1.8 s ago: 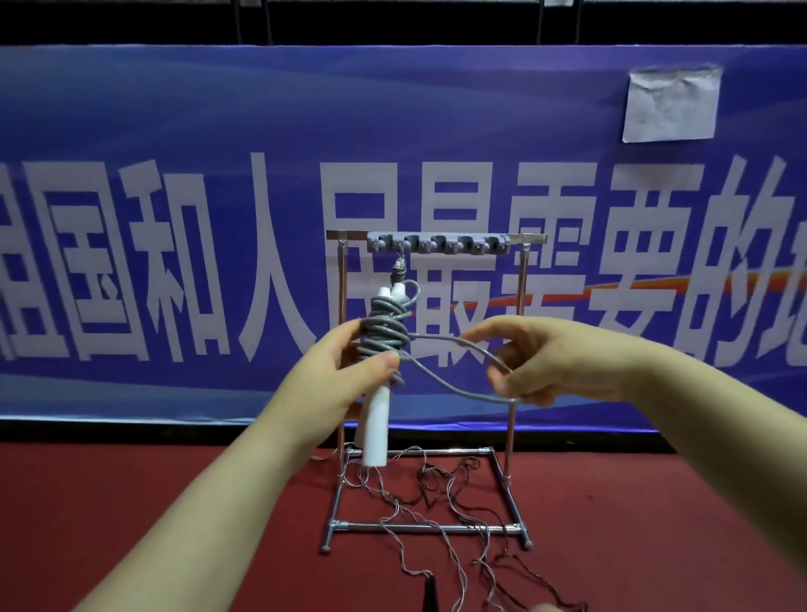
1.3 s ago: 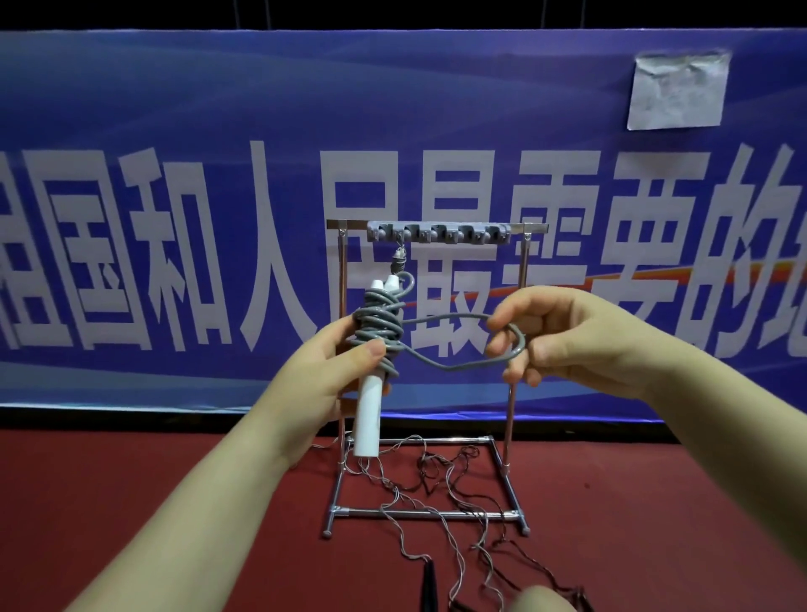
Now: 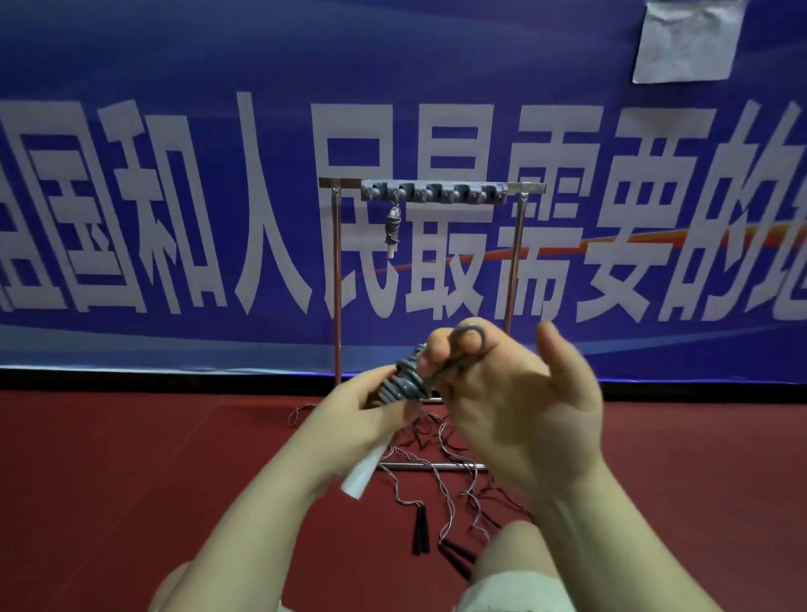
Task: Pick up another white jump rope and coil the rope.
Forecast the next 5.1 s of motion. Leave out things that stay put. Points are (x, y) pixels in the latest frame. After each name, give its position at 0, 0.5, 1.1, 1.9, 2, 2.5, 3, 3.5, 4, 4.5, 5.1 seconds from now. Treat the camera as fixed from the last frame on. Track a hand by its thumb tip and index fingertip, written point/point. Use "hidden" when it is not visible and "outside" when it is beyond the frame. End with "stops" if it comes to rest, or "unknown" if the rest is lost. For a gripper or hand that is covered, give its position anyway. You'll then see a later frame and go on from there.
white-handled jump rope with gray cord: (395, 401) (388, 443) (380, 446) (400, 455) (392, 438) (397, 469) (383, 489) (406, 486) (412, 489) (425, 495) (401, 484)
left hand: (422, 414)/(434, 378) (406, 442)/(412, 388) (404, 431)/(394, 395) (415, 441)/(414, 400) (423, 451)/(415, 406) (436, 446)/(415, 428) (403, 458)/(414, 446) (425, 482)/(428, 443) (434, 492)/(434, 414) (437, 479)/(463, 405) (417, 463)/(433, 396)
right hand: (528, 316)/(469, 346) (490, 373)/(470, 388) (484, 376)/(486, 386) (517, 382)/(501, 368) (497, 399)/(471, 379) (479, 426)/(457, 389) (466, 434)/(460, 405) (477, 446)/(445, 427) (474, 447)/(454, 442) (481, 444)/(480, 443) (454, 415)/(453, 411)

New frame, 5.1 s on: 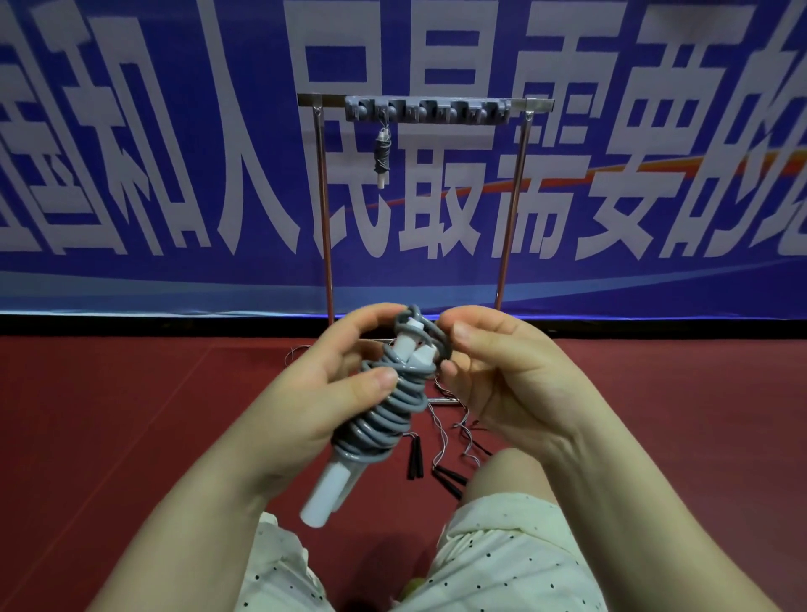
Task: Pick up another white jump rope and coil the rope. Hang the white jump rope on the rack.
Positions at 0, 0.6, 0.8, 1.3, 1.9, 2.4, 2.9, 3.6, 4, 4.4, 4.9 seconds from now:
white-handled jump rope with gray cord: (381, 411) (381, 394) (377, 368) (399, 267) (356, 199) (355, 147) (356, 158) hidden hidden hidden hidden
black-handled jump rope with gray cord: (415, 457) (415, 457) (415, 457) (415, 457) (415, 457) (415, 457) (415, 457) (415, 457) (415, 455) (406, 462) (390, 379)
left hand: (398, 388)/(418, 314) (394, 371)/(403, 324) (411, 341)/(398, 310) (410, 241)/(406, 232) (350, 180)/(361, 184) (351, 126)/(354, 133) (345, 144)/(348, 149) (384, 365)/(377, 365) (385, 435)/(385, 437) (372, 450)/(377, 449) (391, 388)/(392, 389)
right hand: (443, 337)/(442, 332) (433, 283)/(408, 283) (396, 281)/(394, 297) (410, 206)/(411, 207) (364, 183)/(356, 182) (357, 128)/(360, 131) (356, 137)/(363, 143) (397, 374)/(403, 382) (411, 435)/(423, 449) (402, 446)/(402, 451) (387, 354)/(387, 362)

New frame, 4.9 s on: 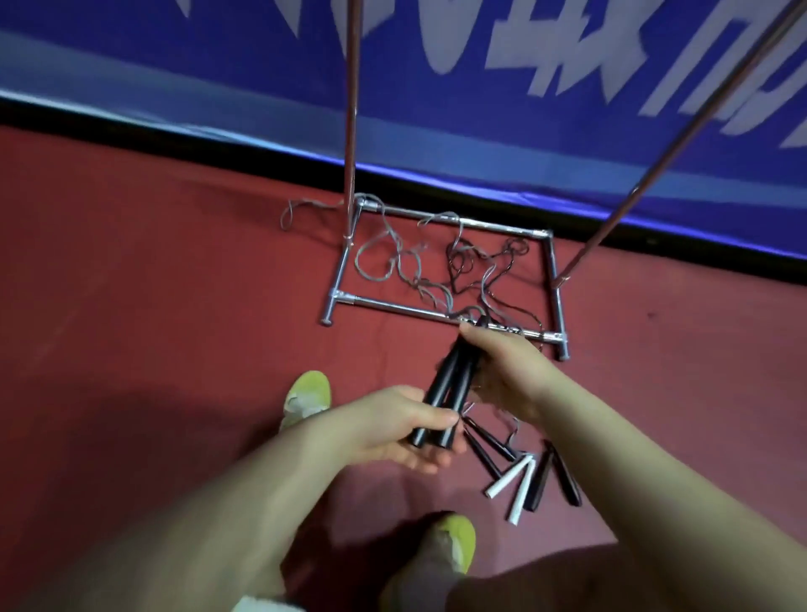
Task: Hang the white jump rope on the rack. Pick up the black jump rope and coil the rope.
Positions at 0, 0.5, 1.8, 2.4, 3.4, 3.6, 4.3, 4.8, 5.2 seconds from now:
black-handled jump rope with gray cord: (450, 382) (385, 432) (338, 353) (395, 420) (368, 376) (367, 378) (387, 393) (395, 416) (380, 383)
left hand: (455, 422)/(458, 432) (425, 407)/(439, 429) (369, 332)/(380, 314) (425, 433)/(434, 433) (402, 334)/(403, 338) (390, 330)/(396, 332) (409, 394)/(398, 397) (426, 398)/(431, 409) (413, 352)/(422, 367)
right hand: (454, 332)/(451, 349) (434, 311)/(397, 339) (386, 343)/(392, 364) (393, 391)/(406, 388) (396, 313)/(419, 353) (392, 311)/(408, 355) (416, 369)/(407, 372) (422, 365)/(429, 364) (408, 298)/(391, 333)

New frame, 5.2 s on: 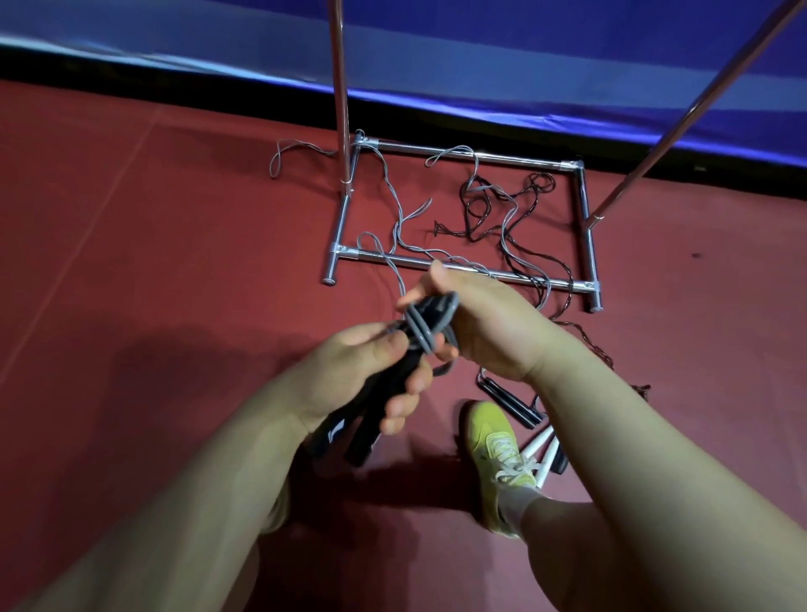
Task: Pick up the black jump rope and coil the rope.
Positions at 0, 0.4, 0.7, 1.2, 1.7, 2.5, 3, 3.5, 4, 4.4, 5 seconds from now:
black-handled jump rope with gray cord: (387, 376) (372, 365) (371, 359) (370, 360) (344, 323) (427, 412) (381, 349) (386, 347) (396, 356) (393, 347) (391, 331)
left hand: (428, 341)/(440, 352) (406, 328)/(412, 335) (402, 319)/(406, 305) (406, 317)/(407, 316) (374, 313)/(381, 314) (443, 448)/(460, 439) (406, 363)/(413, 361) (398, 372)/(387, 363) (420, 345)/(418, 353) (394, 302)/(414, 367) (376, 306)/(384, 362)
right hand: (418, 264)/(399, 311) (412, 292)/(421, 333) (407, 288)/(420, 338) (406, 285)/(437, 331) (408, 315)/(401, 331) (427, 366)/(432, 365) (403, 303)/(422, 351) (391, 304)/(403, 359) (409, 284)/(418, 322) (407, 274)/(404, 335) (411, 289)/(409, 361)

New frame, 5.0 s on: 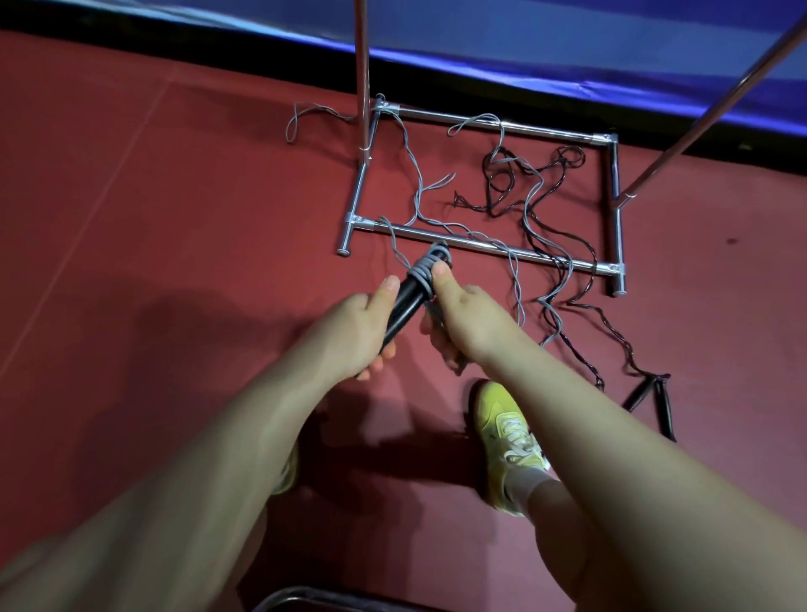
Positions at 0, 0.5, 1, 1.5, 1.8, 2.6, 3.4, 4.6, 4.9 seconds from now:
black-handled jump rope with gray cord: (406, 300) (429, 305) (434, 286) (416, 287) (427, 286) (425, 285) (413, 327) (420, 287) (437, 287)
left hand: (392, 273)/(397, 333) (439, 312)/(415, 338) (407, 262)/(445, 352) (398, 269)/(409, 341) (424, 289)/(397, 325) (385, 251)/(444, 335) (406, 280)/(419, 361) (426, 313)/(413, 288) (403, 269)/(422, 306)
right hand: (429, 257)/(423, 332) (420, 253)/(436, 308) (454, 219)/(440, 286) (440, 243)/(440, 305) (431, 246)/(434, 287) (438, 233)/(439, 289) (434, 284)/(452, 349) (425, 262)/(424, 307) (445, 256)/(446, 287)

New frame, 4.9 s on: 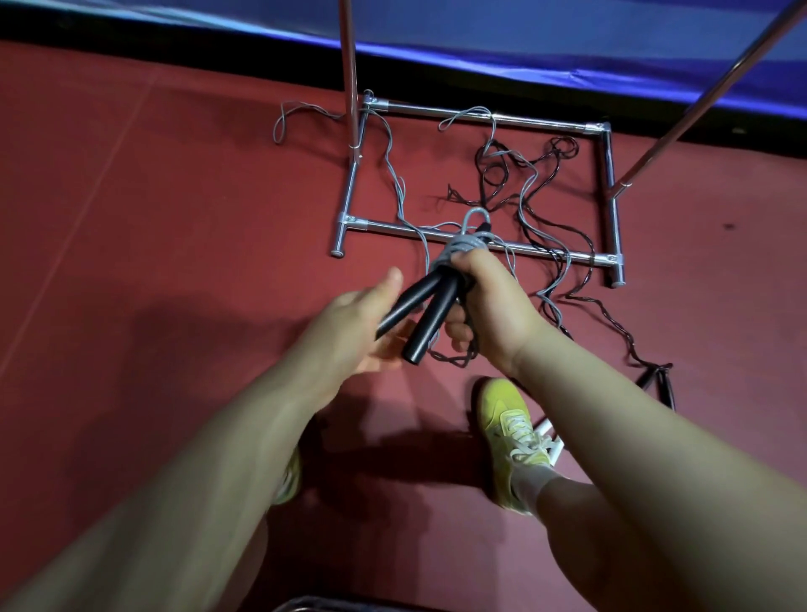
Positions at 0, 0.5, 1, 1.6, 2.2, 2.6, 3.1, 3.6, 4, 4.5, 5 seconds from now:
black-handled jump rope with gray cord: (436, 289) (427, 290) (412, 308) (411, 292) (422, 291) (410, 302) (419, 293) (434, 266) (421, 285) (411, 287) (420, 309)
left hand: (401, 272)/(422, 310) (398, 274)/(442, 342) (392, 287)/(416, 347) (418, 310)/(398, 314) (396, 261)/(441, 342) (391, 274)/(420, 345) (422, 301)/(395, 328) (385, 254)/(465, 321) (382, 253)/(434, 336) (381, 265)/(418, 339) (406, 308)/(404, 339)
right hand: (444, 256)/(446, 289) (438, 264)/(418, 301) (421, 271)/(448, 332) (416, 247)/(420, 295) (423, 233)/(433, 305) (426, 253)/(445, 325) (406, 255)/(427, 311) (450, 227)/(430, 283) (435, 252)/(441, 322) (422, 260)/(441, 319) (419, 276)/(422, 344)

